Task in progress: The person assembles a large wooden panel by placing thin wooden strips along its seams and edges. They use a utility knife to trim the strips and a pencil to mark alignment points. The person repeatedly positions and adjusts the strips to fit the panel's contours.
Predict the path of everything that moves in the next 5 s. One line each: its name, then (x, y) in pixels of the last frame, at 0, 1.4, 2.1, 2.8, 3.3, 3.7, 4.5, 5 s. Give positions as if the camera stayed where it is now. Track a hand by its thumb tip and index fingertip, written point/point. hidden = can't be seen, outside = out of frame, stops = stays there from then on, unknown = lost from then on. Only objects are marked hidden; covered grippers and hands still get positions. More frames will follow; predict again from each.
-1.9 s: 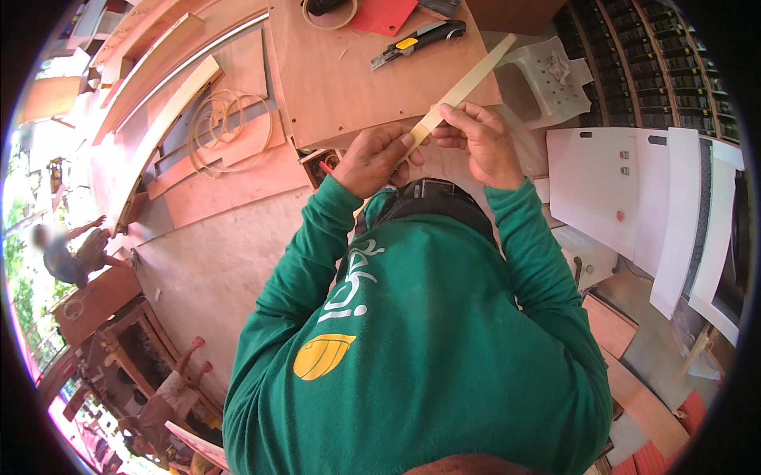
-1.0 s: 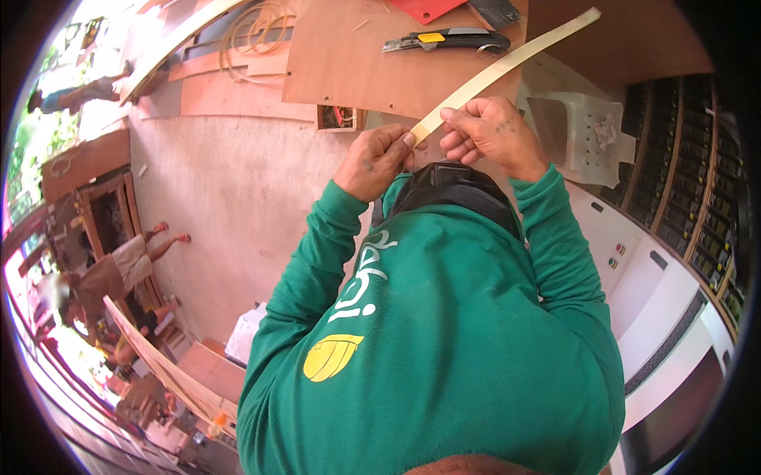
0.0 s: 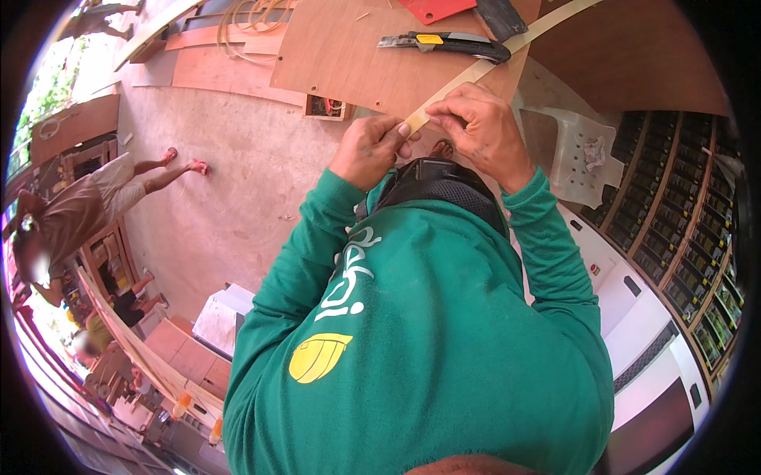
thin pale wooden strip: (492, 62) (514, 51) (520, 49) (529, 51) (525, 39) stops
black and yellow utility knife: (445, 43) (445, 43) (430, 39) (521, 91) (528, 132) (514, 149) (505, 149) (526, 119)
left hand: (406, 128)/(412, 142) (411, 131)/(404, 155) (436, 131)/(428, 153) (455, 139)/(457, 162) (468, 148)/(471, 166) (473, 149)/(471, 167) (470, 147)/(474, 156) (473, 146)/(471, 163)
right hand: (440, 115)/(434, 109) (428, 117)/(439, 118) (434, 57)/(429, 33) (522, 96)/(505, 87) (532, 142)/(524, 129) (516, 159)/(515, 146) (511, 158)/(502, 141) (511, 125)/(512, 115)

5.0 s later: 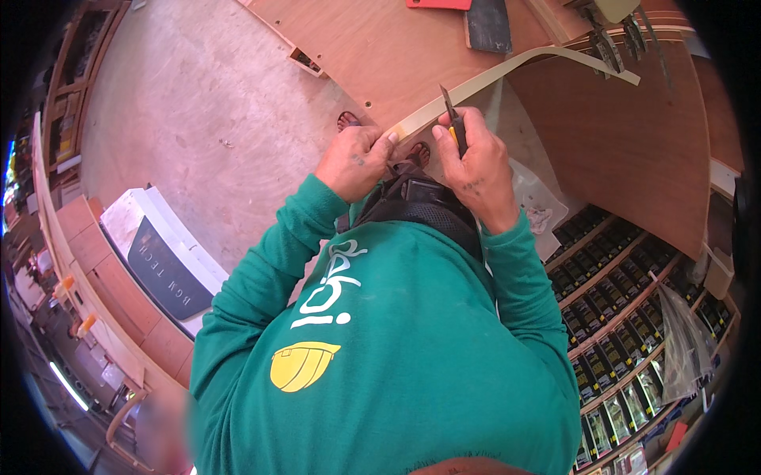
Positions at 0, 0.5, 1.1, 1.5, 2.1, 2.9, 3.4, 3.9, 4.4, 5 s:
black and yellow utility knife: (458, 131) (443, 122) (441, 121) (441, 121) (455, 126) (422, 146) (419, 146) (414, 144) (417, 148) (421, 150)
right hand: (439, 129)/(447, 122) (418, 120)/(429, 121) (412, 122)/(426, 123) (412, 121)/(428, 124) (441, 127)/(452, 123) (418, 155)/(432, 155) (417, 156)/(431, 155) (417, 167)/(431, 157) (419, 161)/(437, 165) (430, 174)/(438, 169)

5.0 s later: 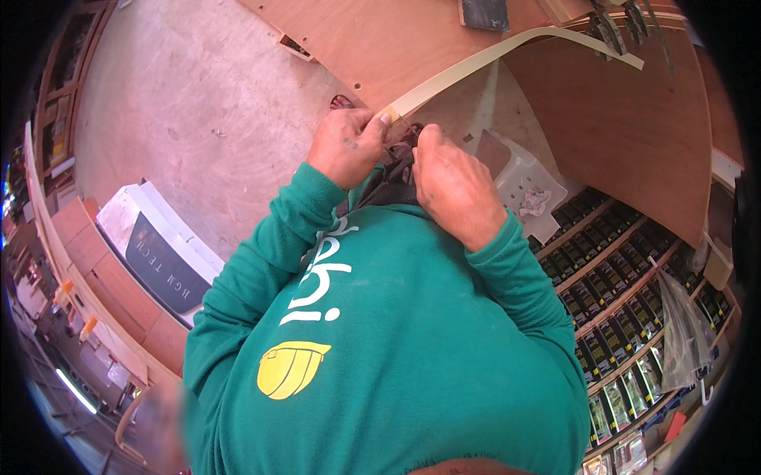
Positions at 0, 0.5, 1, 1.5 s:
black and yellow utility knife: (415, 132) (444, 144) (416, 123) (411, 126)
right hand: (425, 157)/(434, 151) (440, 161)/(458, 158) (411, 137)/(430, 137) (407, 142)/(425, 140)

